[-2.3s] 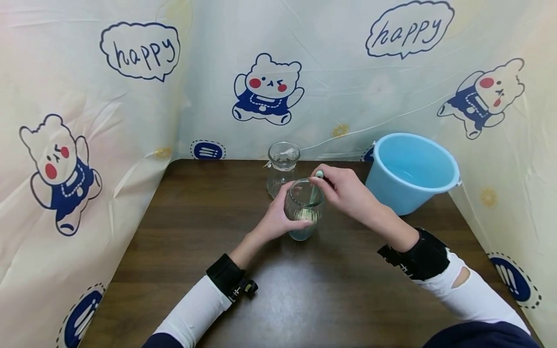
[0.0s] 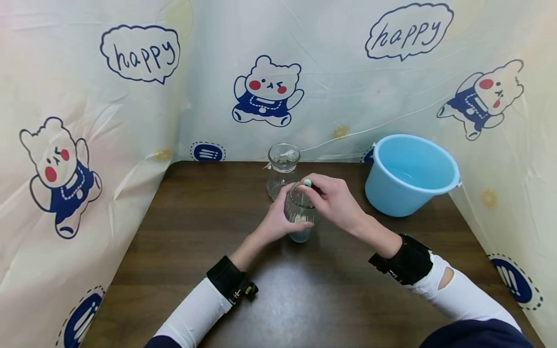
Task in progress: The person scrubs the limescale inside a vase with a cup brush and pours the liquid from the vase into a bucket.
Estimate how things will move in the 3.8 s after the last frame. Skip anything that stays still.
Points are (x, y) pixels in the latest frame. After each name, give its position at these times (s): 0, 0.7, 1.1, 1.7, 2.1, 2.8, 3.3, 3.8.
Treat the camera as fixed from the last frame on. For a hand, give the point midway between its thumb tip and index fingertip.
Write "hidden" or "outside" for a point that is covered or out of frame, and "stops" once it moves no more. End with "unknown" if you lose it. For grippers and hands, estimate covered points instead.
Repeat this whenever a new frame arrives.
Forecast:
green-handled sponge cup brush: (303, 206) (306, 199) (305, 203) (304, 204) (313, 195) (313, 186) (312, 181) (309, 181)
right hand: (293, 190) (296, 184) (295, 186) (295, 185) (303, 176) (307, 165) (306, 160) (303, 160)

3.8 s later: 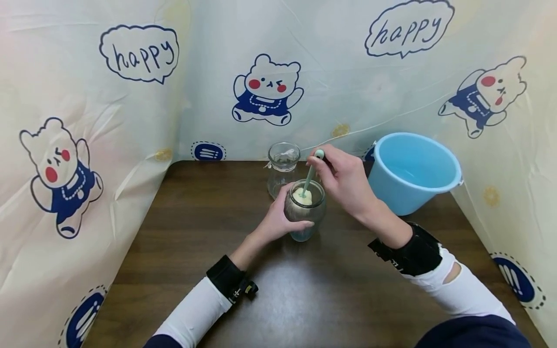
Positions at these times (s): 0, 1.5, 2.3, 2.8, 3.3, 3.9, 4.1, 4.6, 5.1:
green-handled sponge cup brush: (308, 181) (305, 205) (312, 197) (312, 195) (313, 194) (311, 189) (314, 181) (307, 196) (319, 181)
right hand: (302, 160) (295, 186) (307, 174) (308, 177) (307, 174) (306, 168) (308, 162) (300, 173) (317, 153)

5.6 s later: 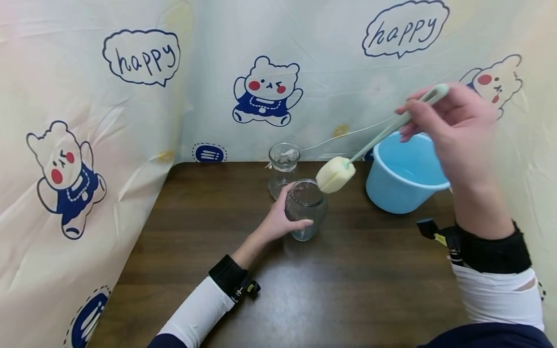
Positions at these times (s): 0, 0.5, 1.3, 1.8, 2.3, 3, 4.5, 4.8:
green-handled sponge cup brush: (372, 144) (406, 207) (405, 263) (407, 269) stops
tall ribbed glass vase: (305, 210) (305, 209) (304, 209) (304, 208) (305, 209) (305, 209) (306, 210) (322, 209)
left hand: (297, 202) (296, 202) (296, 203) (296, 203) (296, 203) (281, 192) (256, 212) (257, 213)
right hand: (400, 106) (394, 161) (362, 224) (363, 234) (363, 233) (334, 197) (301, 204) (318, 198)

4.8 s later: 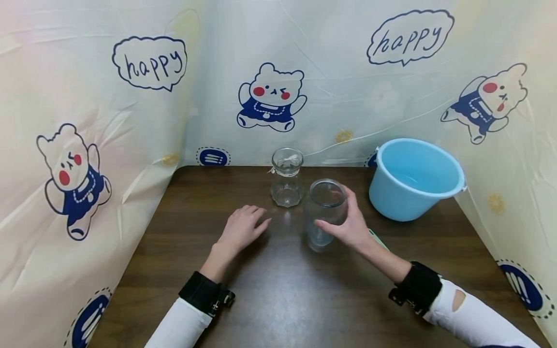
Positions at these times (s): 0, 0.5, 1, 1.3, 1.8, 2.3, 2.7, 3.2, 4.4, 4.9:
tall ribbed glass vase: (325, 215) (394, 209) (486, 197) (519, 179) (512, 152) (483, 143) (482, 149) (484, 149) (486, 168) (463, 190)
right hand: (320, 203) (392, 197) (488, 182) (538, 160) (509, 134) (456, 140) (436, 157) (433, 163) (465, 166) (452, 184)

